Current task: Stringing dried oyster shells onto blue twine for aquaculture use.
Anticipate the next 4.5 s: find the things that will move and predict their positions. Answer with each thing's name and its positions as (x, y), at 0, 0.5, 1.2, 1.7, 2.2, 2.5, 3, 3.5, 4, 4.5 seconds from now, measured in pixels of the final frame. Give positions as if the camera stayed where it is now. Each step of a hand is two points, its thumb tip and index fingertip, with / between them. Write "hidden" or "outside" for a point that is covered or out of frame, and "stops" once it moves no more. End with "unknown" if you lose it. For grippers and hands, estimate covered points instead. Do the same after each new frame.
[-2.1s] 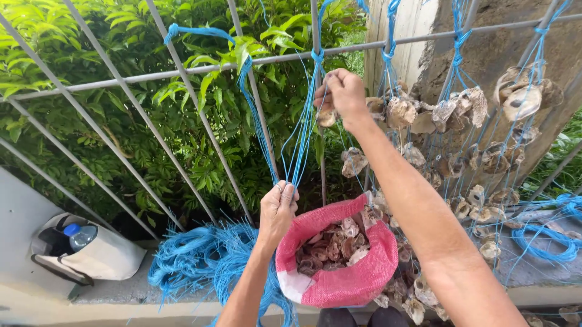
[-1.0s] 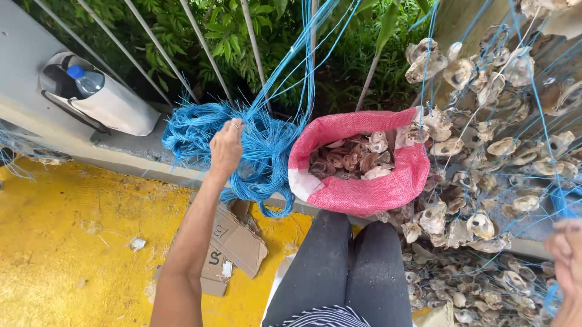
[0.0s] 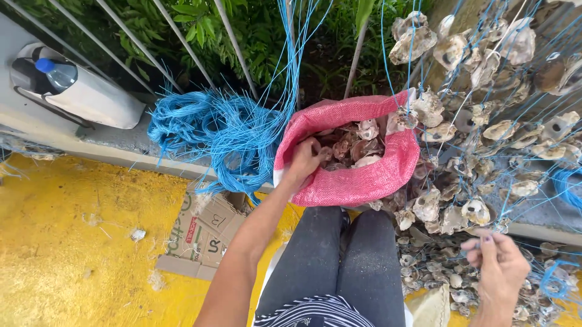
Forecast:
single blue twine strand: (505, 200) (511, 193) (511, 179) (531, 179) (527, 172) (522, 173) (528, 163) (474, 167) (447, 168) (439, 166)
white ridged oyster shell: (368, 130) (368, 130) (368, 130) (368, 130) (357, 135) (345, 146) (347, 158) (346, 170) (347, 192) (337, 212)
left hand: (326, 155)/(318, 150) (327, 152)/(326, 144) (341, 191)/(335, 182) (368, 141)/(364, 123) (362, 145)/(354, 119) (344, 150)/(350, 126) (350, 159)/(351, 145) (344, 171)/(349, 156) (347, 191)/(352, 182) (338, 207)/(345, 204)
right hand: (483, 237)/(476, 233) (485, 227)/(477, 224) (469, 226)/(465, 222) (492, 237)/(487, 233) (466, 228)/(463, 221) (454, 225)/(449, 218) (438, 200)/(430, 197) (376, 175)/(375, 171) (357, 198)/(353, 192) (351, 211)/(341, 192)

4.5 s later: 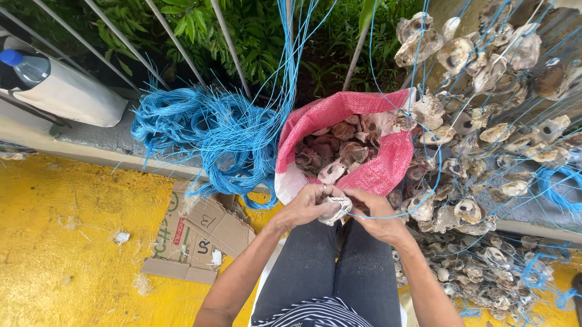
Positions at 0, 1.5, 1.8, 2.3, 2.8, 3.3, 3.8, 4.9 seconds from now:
single blue twine strand: (440, 163) (495, 149) (503, 146) (519, 136) (536, 135) (537, 134) (534, 135) (526, 136)
smooth grey oyster shell: hidden hidden hidden hidden (350, 149) (372, 138) stops
small pale oyster shell: hidden hidden hidden hidden hidden hidden (339, 152) (365, 167)
left hand: (339, 206)/(346, 203) (323, 158)/(328, 152) (323, 156)/(325, 139) (325, 151)/(332, 148) (340, 145)/(340, 138) (330, 155)/(325, 149) (336, 152)/(336, 144) (328, 141)/(322, 138)
right hand: (351, 209)/(341, 190) (363, 180)/(357, 173) (380, 192)/(372, 185) (389, 187)/(380, 182) (405, 176)/(389, 171) (406, 178)/(393, 174) (403, 180)/(392, 174) (400, 185)/(389, 180)

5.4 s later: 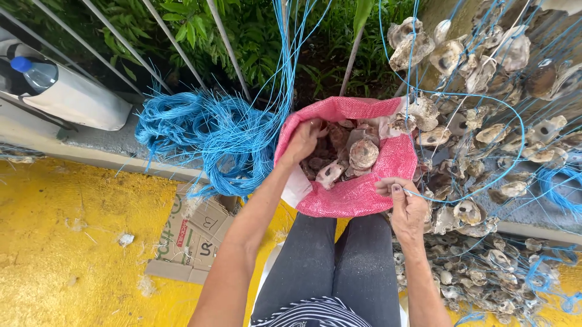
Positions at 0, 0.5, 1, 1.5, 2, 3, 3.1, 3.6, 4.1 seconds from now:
single blue twine strand: (524, 136) (517, 136) (508, 137) (506, 135) (507, 136) (499, 141) (501, 142) (518, 136) (519, 137)
small round grey oyster shell: hidden hidden hidden hidden hidden hidden hidden (329, 136) (339, 152)
left hand: (318, 128)/(325, 125) (327, 140)/(325, 109) (323, 152)/(322, 140) (309, 136)/(315, 114) (315, 134)/(323, 122) (317, 131)/(322, 120) (320, 127)/(324, 123) (327, 135)/(324, 131) (329, 154)/(331, 150)
right hand: (395, 184)/(384, 180) (383, 188)/(374, 184) (379, 187)/(370, 185) (378, 190)/(370, 187) (377, 191)/(370, 188) (375, 193)/(367, 189) (375, 193)/(368, 190) (389, 187)/(379, 185) (391, 188)/(383, 185)

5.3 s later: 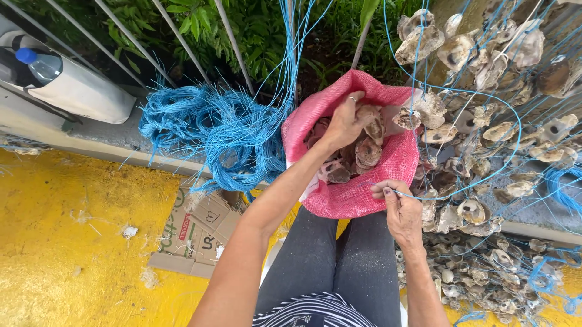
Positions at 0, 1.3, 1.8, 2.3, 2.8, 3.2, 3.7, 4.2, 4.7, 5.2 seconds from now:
single blue twine strand: (520, 129) (489, 143) (496, 139) (496, 138) (494, 140) (501, 140) (513, 135) (511, 134) (527, 134) (525, 135)
white oblong oyster shell: hidden hidden hidden hidden hidden hidden (339, 152) (331, 151) (333, 150) (328, 149)
left hand: (370, 115)/(363, 93) (306, 138)/(308, 120) (319, 129)/(320, 126) (314, 133)/(319, 128) (307, 136)/(310, 117) (325, 137)/(321, 125) (334, 136)/(351, 133) (329, 131)/(341, 141) (335, 142)/(342, 141) (316, 131)/(338, 137)
right hand: (387, 188)/(379, 186) (355, 196)/(349, 194) (365, 196)/(358, 194) (366, 195)/(360, 193) (364, 197)/(358, 194) (369, 195)/(362, 192) (384, 189)/(375, 186) (378, 190)/(370, 186) (396, 187)/(390, 180) (394, 186)/(387, 181)

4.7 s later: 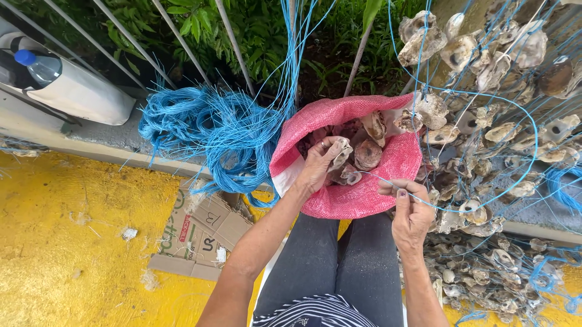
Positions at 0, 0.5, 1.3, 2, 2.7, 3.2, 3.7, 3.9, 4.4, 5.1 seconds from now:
single blue twine strand: (537, 136) (535, 138) (535, 138) (534, 137) (538, 136) (526, 141) (526, 132) (529, 138) (524, 132) (521, 131)
white oblong oyster shell: (339, 153) (334, 151) (343, 150) (335, 172) (343, 169) stops
left hand: (339, 144)/(346, 143) (320, 132)/(342, 138) (328, 138)/(337, 138) (338, 157)/(336, 156) (323, 119)/(324, 113) (337, 128)/(329, 116) (328, 127)/(327, 123) (327, 127)/(331, 119) (331, 117)/(332, 111) (339, 113)/(340, 104)
right hand: (402, 189)/(396, 182) (400, 189)/(393, 184) (399, 187)/(392, 182) (401, 190)/(395, 184) (400, 189)/(394, 183) (396, 191)/(387, 186) (396, 188)/(390, 182) (394, 188)/(387, 182) (391, 184)/(383, 177) (391, 185)/(382, 179)

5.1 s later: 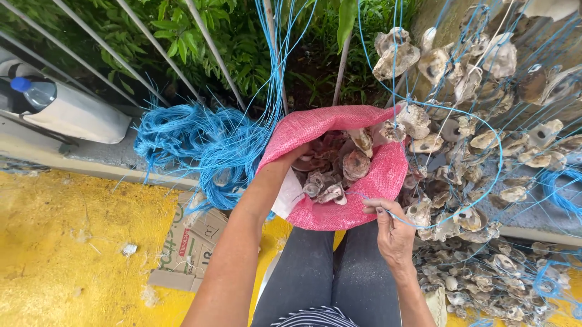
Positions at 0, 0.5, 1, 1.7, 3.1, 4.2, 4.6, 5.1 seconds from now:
single blue twine strand: (501, 154) (497, 158) (494, 161) (496, 164) (514, 165) (515, 160) stops
rough beige oyster shell: hidden hidden hidden hidden (340, 174) (329, 169) (326, 169) (334, 173)
left hand: (328, 134)/(329, 124) (344, 159)/(328, 162) (318, 152)/(319, 145) (312, 142)/(318, 139) (325, 173)/(330, 163) (326, 176)/(329, 162) (311, 163)/(336, 172) (319, 175)/(312, 175)
right hand: (380, 209)/(370, 203) (381, 214)/(372, 208) (375, 216)/(366, 210) (366, 214)/(358, 208) (386, 210)/(381, 203) stops

